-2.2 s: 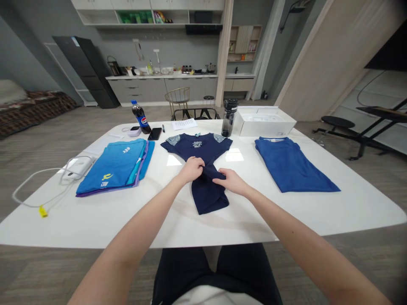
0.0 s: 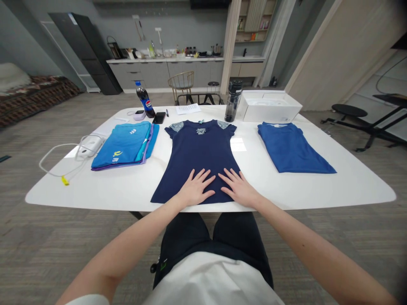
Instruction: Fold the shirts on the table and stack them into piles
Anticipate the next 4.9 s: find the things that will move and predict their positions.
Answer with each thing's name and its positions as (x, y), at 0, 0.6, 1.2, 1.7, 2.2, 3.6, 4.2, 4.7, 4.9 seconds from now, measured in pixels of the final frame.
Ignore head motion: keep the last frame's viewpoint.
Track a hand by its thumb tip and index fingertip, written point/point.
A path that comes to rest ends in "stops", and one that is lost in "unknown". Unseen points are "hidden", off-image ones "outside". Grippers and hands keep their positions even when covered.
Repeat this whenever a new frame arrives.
navy T-shirt with patterned shoulders: (200, 158) (206, 161) (204, 169) (201, 168) (202, 173) (193, 159) stops
left hand: (215, 192)/(217, 177) (203, 144)/(201, 139) (231, 144)/(225, 144) (218, 138)/(216, 141) (208, 154)/(208, 149) (196, 193)/(199, 193) (203, 204)/(201, 199) (181, 159)/(179, 160) (174, 154)/(170, 153)
right hand: (223, 188)/(219, 175) (227, 138)/(229, 136) (229, 126)/(233, 127) (221, 108)/(223, 112) (200, 127)/(200, 125) (210, 178)/(209, 166) (209, 199)/(202, 177) (205, 148)/(206, 147) (201, 135)/(201, 135)

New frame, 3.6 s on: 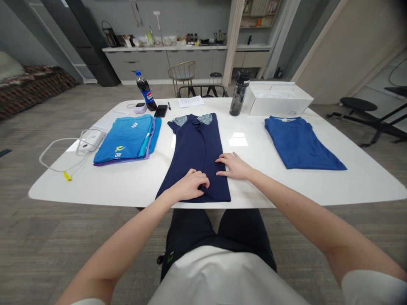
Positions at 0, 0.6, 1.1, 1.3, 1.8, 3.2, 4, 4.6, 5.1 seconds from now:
navy T-shirt with patterned shoulders: (198, 155) (196, 155) (199, 157) (196, 157) (192, 161) (209, 156) (204, 152) (205, 155) (205, 156)
left hand: (203, 190)/(206, 191) (210, 201)/(208, 196) (186, 155)/(184, 155) (178, 149)/(174, 149) (179, 141)/(176, 143) (201, 162)/(199, 160) (186, 181)/(187, 179) (192, 191)/(205, 194) (187, 195)/(200, 201)
right hand: (216, 175)/(215, 163) (216, 196)/(209, 173) (211, 143)/(211, 142) (206, 129)/(205, 130) (167, 124)/(172, 122) (208, 118)/(210, 113) (205, 168)/(201, 163) (213, 190)/(207, 187) (215, 196)/(210, 197)

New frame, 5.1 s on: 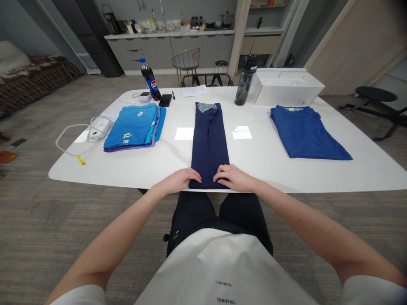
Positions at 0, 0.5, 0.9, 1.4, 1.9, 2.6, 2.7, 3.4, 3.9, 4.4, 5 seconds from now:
navy T-shirt with patterned shoulders: (209, 142) (210, 141) (211, 133) (209, 131) (209, 125) stops
left hand: (191, 179)/(203, 184) (197, 181)/(202, 183) (201, 131)/(202, 129) (203, 134)/(204, 133) (201, 112)/(203, 111) (198, 103)/(198, 102) (198, 103)/(197, 100) (208, 114)/(209, 111) (208, 124)/(206, 117) (207, 133)/(207, 126) (197, 137)/(195, 135)
right hand: (218, 180)/(213, 182) (231, 184)/(229, 183) (230, 131)/(230, 135) (219, 139)/(222, 138) (218, 113)/(221, 110) (219, 103)/(220, 100) (219, 104)/(219, 102) (211, 114)/(212, 110) (212, 124)/(216, 118) (220, 134)/(224, 131) (223, 135)/(225, 138)

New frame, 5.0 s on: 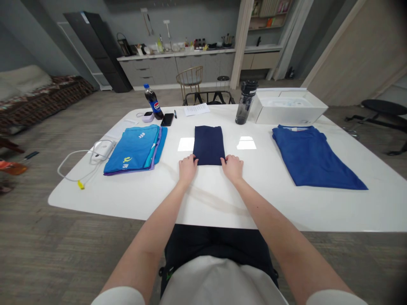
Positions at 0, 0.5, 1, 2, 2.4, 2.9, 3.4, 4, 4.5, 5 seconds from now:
navy T-shirt with patterned shoulders: (209, 145) (208, 147) (213, 165) (213, 168) (222, 165) (321, 161) (307, 160) (303, 153) stops
left hand: (197, 160)/(195, 158) (197, 163)/(197, 161) (197, 185)/(198, 182) (205, 153)/(198, 147) (217, 147)/(216, 146) (307, 138)/(302, 137) (293, 153)/(291, 146) (246, 157)/(249, 156) (148, 153)/(150, 148) (134, 149)/(136, 150)
right hand: (223, 158)/(226, 161) (223, 161)/(227, 164) (228, 186)/(231, 190) (226, 152)/(227, 152) (243, 149)/(240, 147) (371, 140)/(369, 130) (322, 154)/(323, 148) (262, 154)/(260, 155) (176, 157)/(175, 158) (164, 159)/(163, 160)

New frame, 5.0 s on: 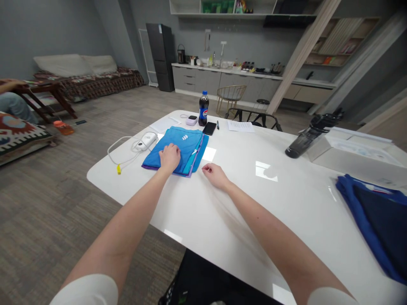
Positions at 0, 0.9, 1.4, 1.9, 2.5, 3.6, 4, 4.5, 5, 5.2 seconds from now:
blue gradient Yantai Marathon T-shirt: (175, 148) (176, 148) (182, 149) (181, 155) (228, 179) (264, 201) (264, 197) (265, 198) (261, 198) (257, 193)
left hand: (179, 151)/(179, 152) (179, 151)/(178, 151) (194, 159)/(194, 164) (183, 171)/(181, 168) (256, 175)/(244, 164) (267, 170)/(264, 162) (277, 166)/(277, 163) (272, 176)/(274, 179) (258, 178)/(256, 178) (258, 190)/(253, 184)
right hand: (204, 171)/(202, 171) (200, 168)/(198, 166) (204, 164)/(203, 162) (205, 171)/(203, 172) (283, 249)/(284, 258) (277, 203)/(279, 192) (275, 200)/(277, 188) (295, 202)/(302, 199) (283, 204)/(282, 208) (263, 211)/(251, 203)

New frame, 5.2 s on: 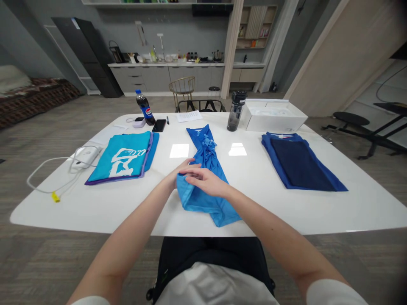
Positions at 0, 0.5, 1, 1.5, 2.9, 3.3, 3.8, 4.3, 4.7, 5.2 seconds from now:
blue gradient Yantai Marathon T-shirt: (207, 168) (198, 176) (204, 178) (206, 179) (207, 175) stops
left hand: (198, 164)/(197, 162) (181, 191)/(183, 181) (202, 208)/(195, 189) (209, 193)/(209, 180) (170, 139)/(171, 140) (189, 141)/(192, 140) (183, 138)/(178, 135) (186, 138)/(182, 135) (195, 138)/(194, 133) (197, 134)/(193, 131)
right hand: (187, 178)/(182, 176) (213, 191)/(216, 189) (237, 195)/(239, 188) (224, 181)/(226, 179) (241, 146)/(243, 152) (220, 141)/(218, 142) (235, 137)/(238, 134) (230, 138)/(232, 135) (218, 137)/(221, 135) (212, 135)/(215, 131)

